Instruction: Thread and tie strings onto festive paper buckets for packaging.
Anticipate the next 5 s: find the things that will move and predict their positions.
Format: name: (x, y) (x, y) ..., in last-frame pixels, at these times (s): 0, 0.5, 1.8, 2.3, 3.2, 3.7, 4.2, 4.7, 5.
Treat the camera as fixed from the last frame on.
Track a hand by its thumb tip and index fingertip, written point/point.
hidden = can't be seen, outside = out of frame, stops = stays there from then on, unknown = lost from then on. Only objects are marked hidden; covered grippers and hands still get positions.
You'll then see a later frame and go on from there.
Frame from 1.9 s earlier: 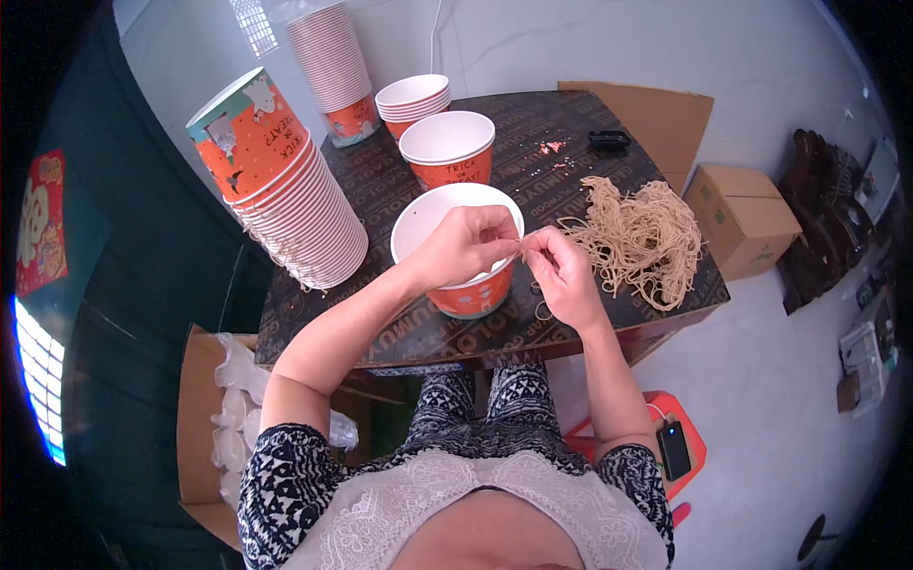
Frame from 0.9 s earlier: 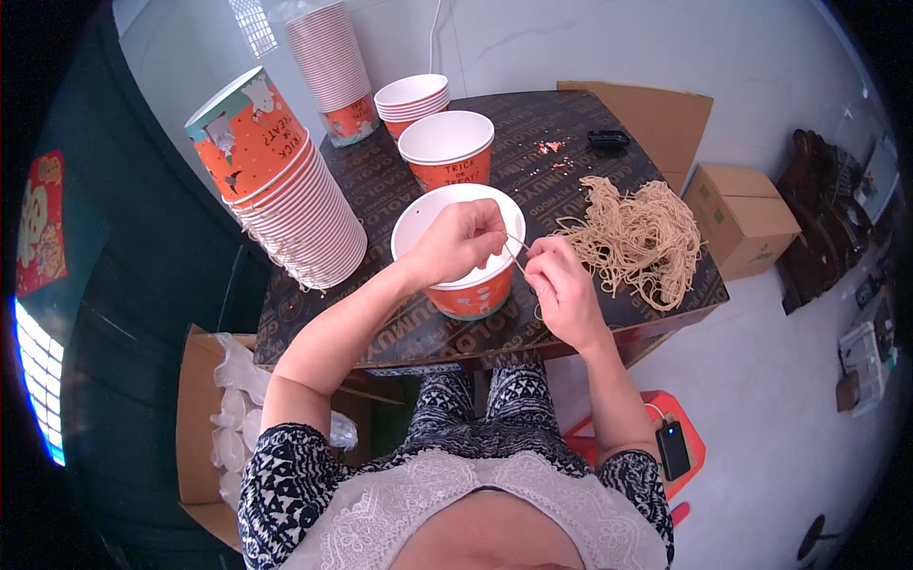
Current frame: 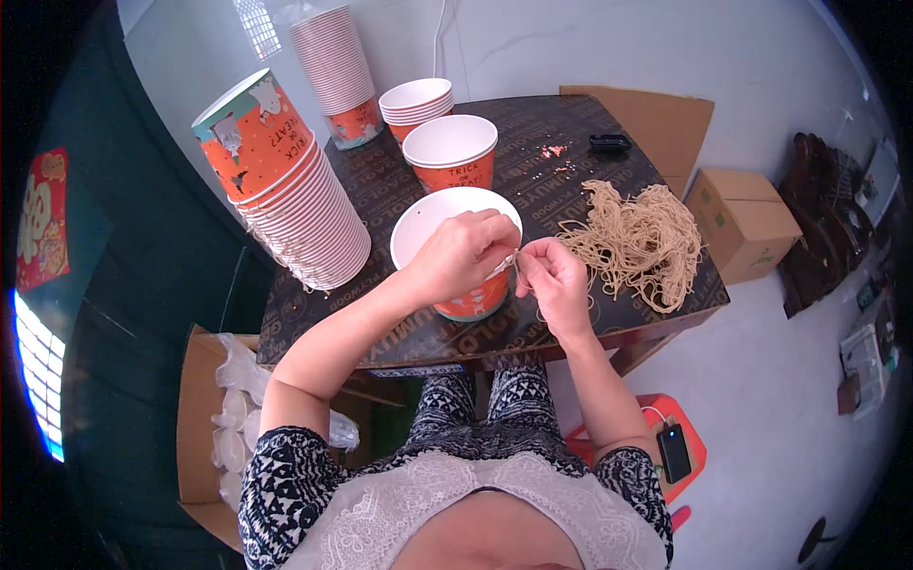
orange Halloween paper bucket: (458, 255) (457, 255) (451, 256) (412, 252) (421, 238) (425, 236) (443, 245) (452, 251) (452, 251)
piece of tan twine: (515, 261) (515, 259) (519, 272) (548, 221) (533, 249) (519, 260) (522, 251) (519, 280) (524, 288)
left hand: (505, 250)/(508, 242) (509, 254)/(501, 253) (489, 266)/(496, 239) (466, 243)/(467, 223) (519, 216)/(537, 192) (354, 250)/(364, 228) (469, 284)/(470, 257) (494, 326)/(467, 284) (485, 313)/(485, 312)
right hand: (523, 254)/(519, 260) (517, 256)/(513, 264) (546, 272)/(546, 275) (624, 220)/(622, 227) (602, 189)/(600, 205) (636, 228)/(621, 257) (579, 279)/(541, 264) (556, 293)/(524, 303) (517, 309)/(517, 297)

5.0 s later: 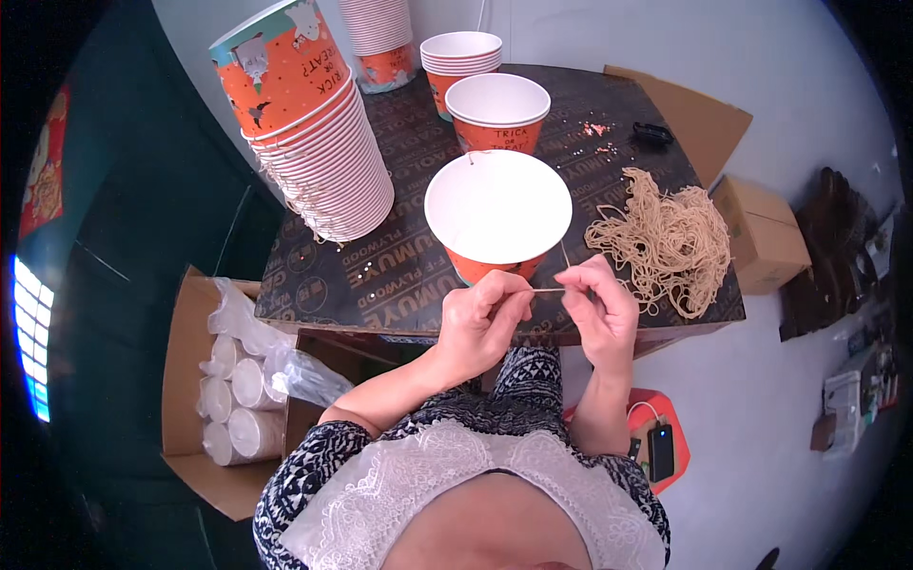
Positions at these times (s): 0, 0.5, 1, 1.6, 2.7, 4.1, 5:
orange Halloween paper bucket: (498, 221) (498, 221) (498, 221) (498, 221) (492, 222) (513, 224) (518, 223)
piece of tan twine: (562, 271) (565, 260) (562, 260) (542, 264) (555, 217) (556, 200) (553, 201)
left hand: (524, 293)/(524, 292) (486, 277)/(488, 286) (481, 277)/(483, 288) (506, 231)/(530, 212) (514, 237)/(501, 244) (544, 245)/(542, 244) (556, 236)/(550, 238)
right hand: (558, 294)/(561, 282) (549, 286)/(557, 288) (544, 284)/(552, 288) (534, 267)/(542, 269) (557, 203)/(547, 195) (577, 215)/(571, 202) (560, 244)/(567, 244)

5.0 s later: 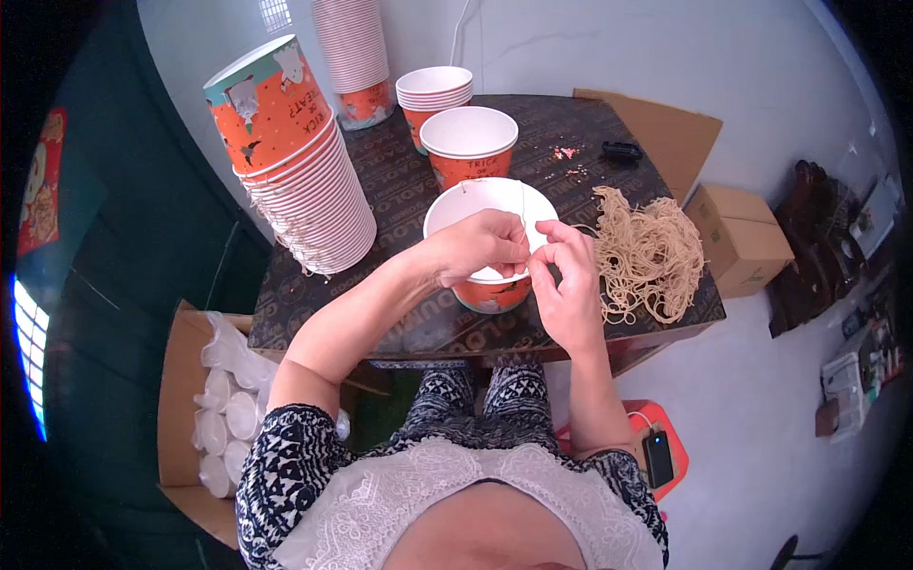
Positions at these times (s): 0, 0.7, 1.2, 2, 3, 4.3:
left hand: (528, 256)/(523, 257) (514, 266)/(515, 260) (517, 265)/(511, 258) (513, 250)/(509, 251) (514, 271)/(514, 268) (521, 283)/(523, 279)
right hand: (532, 262)/(538, 262) (540, 263)/(540, 262) (532, 266)/(535, 259) (536, 275)/(541, 275) (537, 275)/(541, 271) (533, 287)/(538, 282)

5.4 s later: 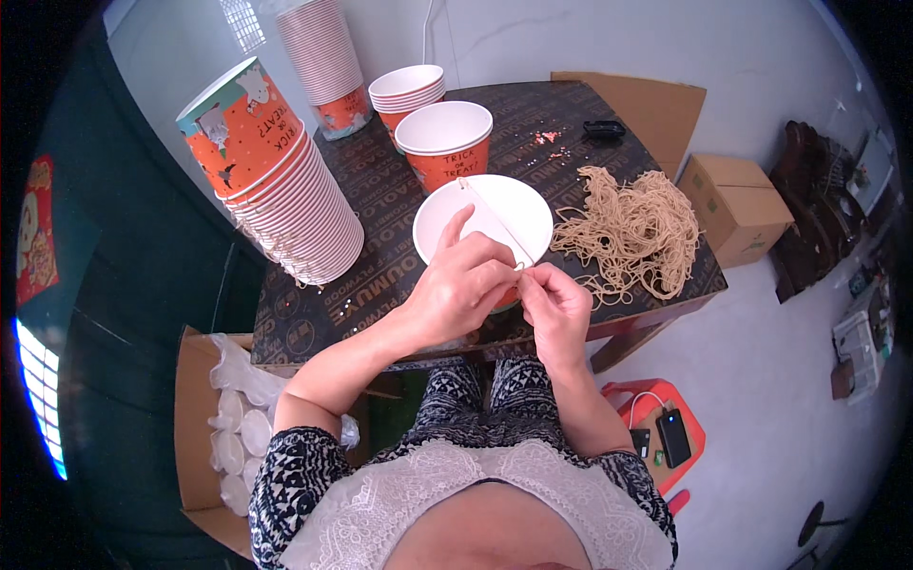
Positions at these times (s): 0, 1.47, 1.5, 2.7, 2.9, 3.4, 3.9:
orange Halloween paper bucket: (484, 239) (466, 212) (455, 215) (135, 138) (184, 79) (242, 128) (235, 131)
piece of tan twine: (504, 224) (527, 180) (521, 180) hidden hidden hidden hidden
left hand: (504, 286)/(510, 280) (410, 274)/(388, 223) (402, 280)/(393, 227) (121, 103)/(122, 121) (193, 36)/(175, 64) (274, 57)/(244, 79) (345, 104)/(340, 97)
right hand: (521, 277)/(514, 282) (536, 274)/(541, 273) (536, 278)/(540, 277) (513, 280)/(507, 280) (514, 282)/(508, 283) (509, 293)/(504, 292) (505, 294)/(499, 293)

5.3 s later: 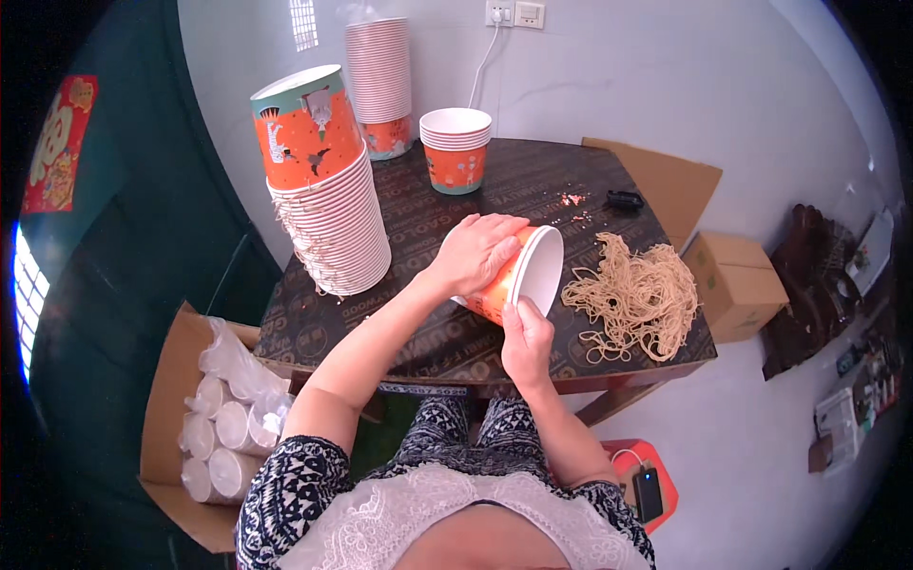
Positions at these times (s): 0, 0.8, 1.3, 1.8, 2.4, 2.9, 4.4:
orange Halloween paper bucket: (516, 274) (593, 276) (613, 259) (507, 270) (501, 268) (483, 276) (474, 275)
orange Halloween paper bucket: (492, 276) (482, 262) (473, 197) (487, 187) (500, 184) stops
left hand: (518, 243)/(523, 222) (506, 271)/(497, 216) (453, 175)/(449, 156) (445, 158)/(452, 167) (464, 243)/(477, 227) (442, 290)/(440, 280) (455, 382)/(462, 386)
right hand: (508, 304)/(505, 311) (595, 322)/(591, 315) (634, 328)/(640, 325) (524, 317)/(516, 311) (552, 269)/(548, 266) (604, 266)/(600, 254) (603, 319)/(603, 317)

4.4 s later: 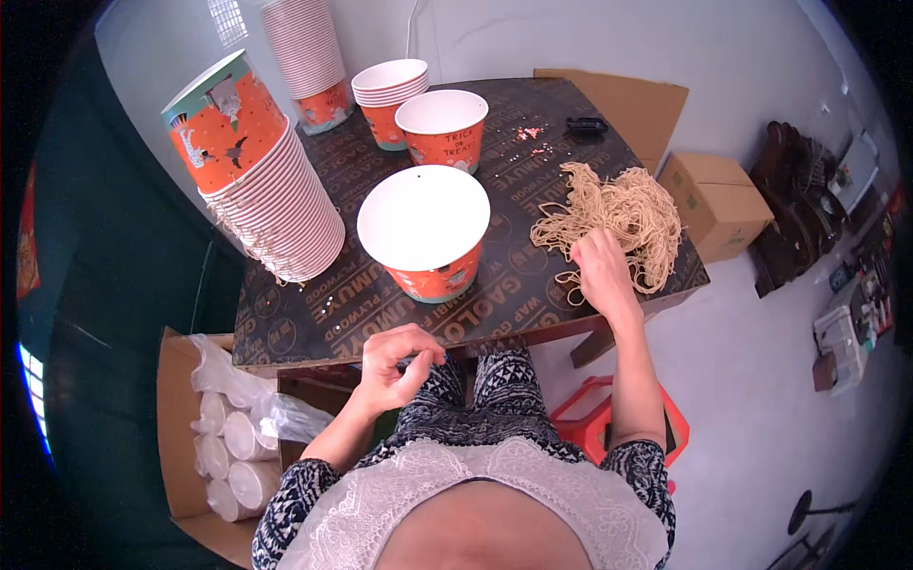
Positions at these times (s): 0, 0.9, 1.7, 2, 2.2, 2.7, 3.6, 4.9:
orange Halloween paper bucket: (427, 232) (427, 232) (427, 232) (427, 232) (427, 232) (427, 232) (433, 237) (449, 245)
piece of tan twine: (573, 266) (569, 271) (514, 286) (457, 286) (447, 350) (456, 370) (488, 324) (494, 316)
left hand: (428, 352)/(436, 355) (468, 335)/(476, 333) (482, 279)/(487, 304) (294, 314)/(312, 348) (303, 397)/(309, 410) (447, 371)/(443, 364) (424, 279)/(424, 272) (467, 264)/(481, 255)
right hand: (581, 256)/(580, 254) (581, 240)/(573, 232) (516, 290)/(522, 278) (592, 223)/(594, 225) (585, 235)/(586, 213) (463, 353)/(452, 344) (486, 307)/(487, 315) (491, 287)/(491, 299)

